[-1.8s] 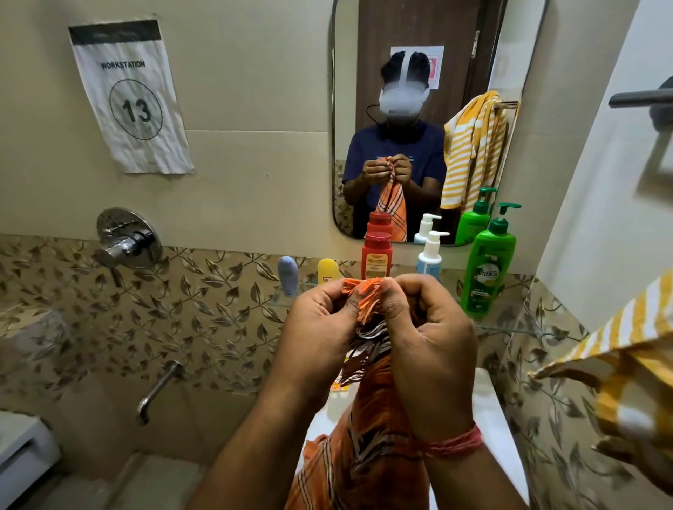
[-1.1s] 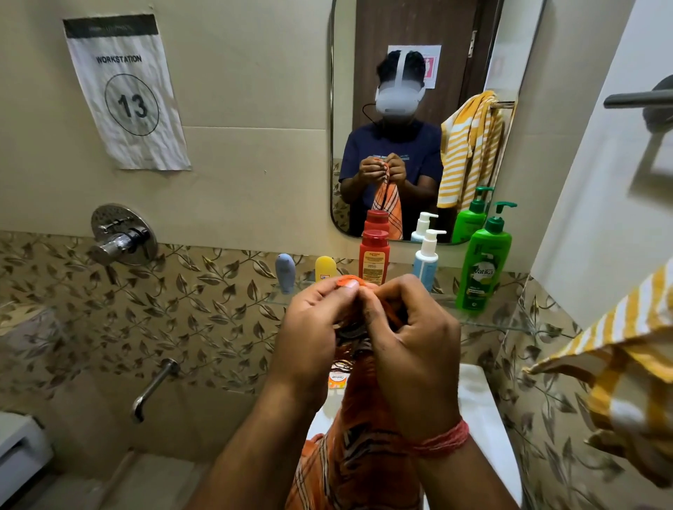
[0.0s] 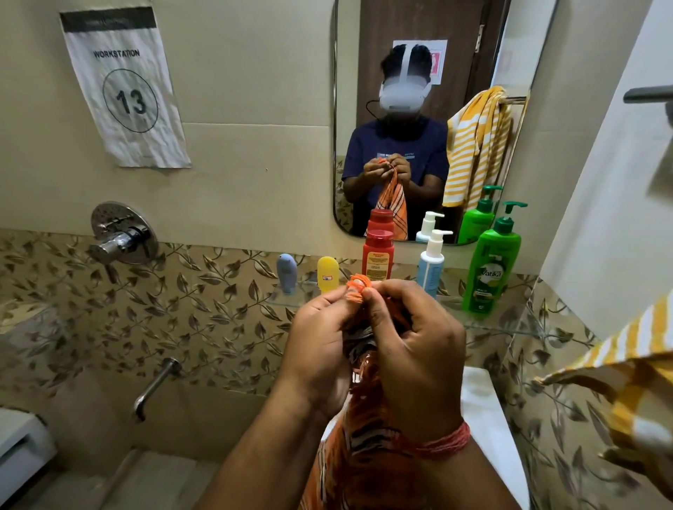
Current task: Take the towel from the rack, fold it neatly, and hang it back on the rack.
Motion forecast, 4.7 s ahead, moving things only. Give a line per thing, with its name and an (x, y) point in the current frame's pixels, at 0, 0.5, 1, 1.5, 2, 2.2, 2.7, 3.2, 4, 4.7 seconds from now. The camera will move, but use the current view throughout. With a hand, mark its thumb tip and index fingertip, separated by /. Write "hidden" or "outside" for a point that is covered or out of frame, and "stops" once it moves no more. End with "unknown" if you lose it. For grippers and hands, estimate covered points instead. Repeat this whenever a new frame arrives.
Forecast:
orange plaid towel: (363, 436) (370, 430) (373, 417) (359, 428) (327, 435) (328, 424) (319, 415) (309, 406) (290, 398) (310, 445)
left hand: (359, 286)/(384, 287) (359, 282)/(385, 289) (371, 271)/(382, 276) (362, 272)/(379, 281) (312, 253)/(332, 254) (303, 244)/(325, 248) (305, 243)/(328, 249) (295, 235)/(319, 245) (215, 212)/(234, 216) (228, 235)/(244, 248)
right hand: (368, 290)/(370, 283) (360, 299)/(369, 299) (372, 326)/(396, 329) (369, 343)/(345, 337) (326, 412)/(358, 420) (337, 392)/(372, 390) (356, 411)/(370, 409) (329, 356)/(329, 366) (335, 403)/(353, 422) (358, 378)/(378, 407)

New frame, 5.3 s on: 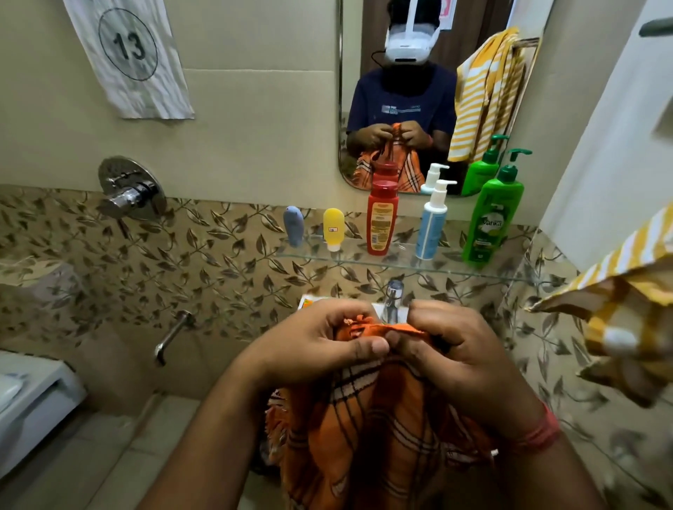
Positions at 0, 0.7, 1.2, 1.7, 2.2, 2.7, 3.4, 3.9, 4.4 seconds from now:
orange plaid towel: (363, 426) (362, 414) (321, 374) (321, 359) (327, 351) (338, 359) (346, 352) (348, 351) (353, 356)
left hand: (389, 343)/(384, 341) (334, 270)/(336, 281) (192, 222)/(193, 228) (195, 226)/(200, 229) (203, 225)/(206, 227) (269, 222)/(271, 231) (338, 201)/(377, 205) (348, 245)/(351, 249) (367, 257)/(379, 256)
right hand: (390, 326)/(413, 356) (403, 383)/(428, 408) (437, 369)/(451, 383) (449, 326)/(450, 348) (465, 320)/(464, 316) (471, 332)/(464, 334) (345, 270)/(348, 272) (359, 272)/(363, 274) (374, 251)/(391, 243)

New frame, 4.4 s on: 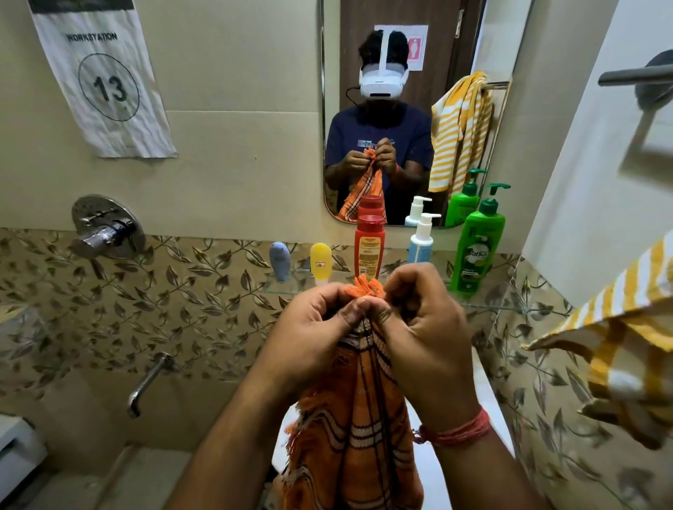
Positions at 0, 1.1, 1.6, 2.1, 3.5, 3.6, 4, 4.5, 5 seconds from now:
orange plaid towel: (352, 415) (352, 419) (309, 364) (299, 402) (357, 445) (363, 438) (338, 441) (368, 438) (369, 427)
left hand: (361, 304)/(373, 301) (361, 292)/(359, 278) (301, 249)/(310, 234) (225, 261)/(222, 240) (218, 271)/(217, 263) (216, 273)/(213, 266) (221, 290)/(220, 280) (223, 279)/(224, 271) (237, 277)/(240, 272)
right hand: (369, 298)/(386, 291) (368, 356)/(372, 335) (258, 444)/(265, 419) (384, 389)/(396, 384) (521, 324)/(529, 313) (527, 316)/(531, 297) (495, 385)/(514, 383) (507, 313)/(520, 307) (518, 305)/(522, 283)

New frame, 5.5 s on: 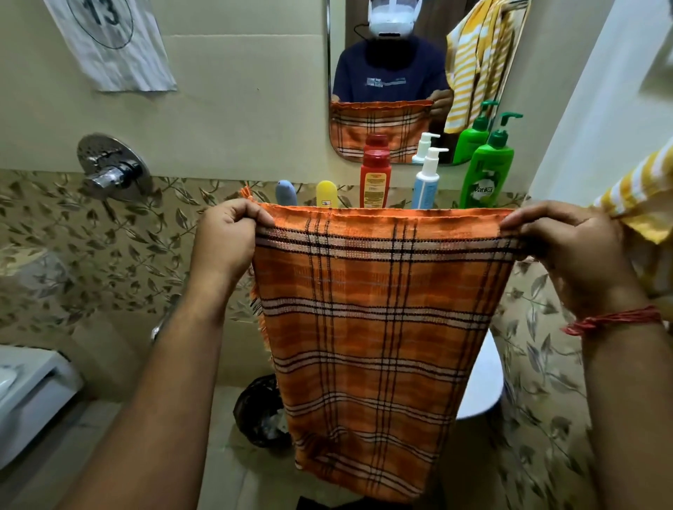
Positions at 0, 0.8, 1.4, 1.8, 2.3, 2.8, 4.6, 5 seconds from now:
orange plaid towel: (373, 342) (373, 345) (360, 327) (383, 311) (401, 300) (395, 311) hidden (356, 338)
left hand: (247, 232)/(273, 226) (367, 216)/(387, 217) (328, 204)/(347, 203) (323, 186)/(341, 180) (345, 158)/(358, 151) (384, 177)/(400, 164) unknown
right hand: (521, 228)/(504, 222) (371, 216)/(380, 209) (383, 267)/(375, 237) (448, 216)/(457, 212) (470, 178)/(483, 144) (385, 199)/(387, 175) unknown

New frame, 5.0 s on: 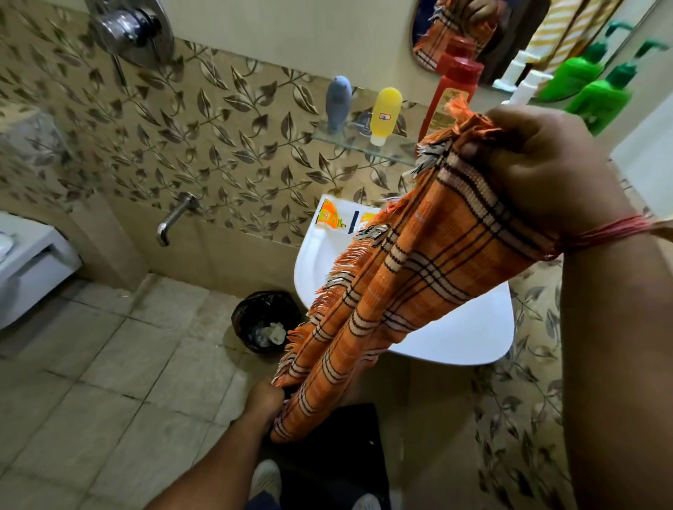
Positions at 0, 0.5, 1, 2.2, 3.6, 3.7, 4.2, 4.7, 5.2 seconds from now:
orange plaid towel: (400, 273) (394, 270) (393, 254) (403, 254) (433, 254) (434, 261) (475, 268) (509, 271) (529, 277)
left hand: (279, 393)/(284, 392) (251, 387)/(257, 395) (240, 382)/(244, 370) (271, 375)/(273, 371) (439, 178)/(412, 156) (472, 200)/(449, 156) (517, 133)/(517, 116) (520, 113)/(523, 97) (554, 127)/(512, 102)
right hand: (462, 144)/(461, 141) (468, 139)/(461, 133) (481, 129)/(475, 122) (470, 125)/(463, 115) (447, 127)/(445, 123) (454, 123)/(459, 121) (514, 101)/(520, 101) outside outside

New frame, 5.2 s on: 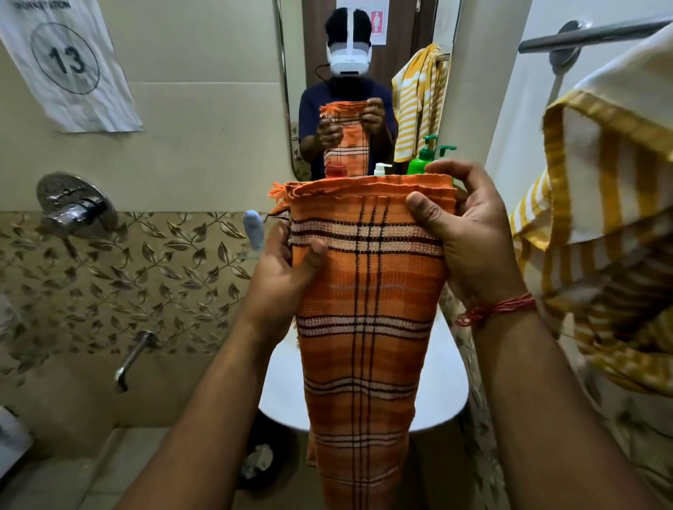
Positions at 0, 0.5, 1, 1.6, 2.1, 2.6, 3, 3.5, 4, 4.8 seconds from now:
orange plaid towel: (363, 336) (359, 317) (356, 345) (366, 320) (358, 322) (354, 298) (361, 303) (342, 295) (342, 306) (386, 244)
left hand: (327, 241)/(318, 225) (330, 213)/(329, 204) (330, 291)/(336, 270) (340, 247)/(337, 242) (333, 237)/(318, 241) (325, 238)/(321, 213) (325, 257)/(321, 214) (313, 247)/(323, 213) (307, 258)/(316, 227) (399, 145)/(391, 118)
right hand: (409, 195)/(429, 171) (373, 297)/(377, 271) (383, 273)/(372, 245) (396, 264)/(385, 247) (387, 255)/(389, 247) (384, 247)/(392, 234) (377, 250)/(391, 218) (381, 282)/(386, 250) (390, 282)/(389, 267) (457, 185)/(447, 136)

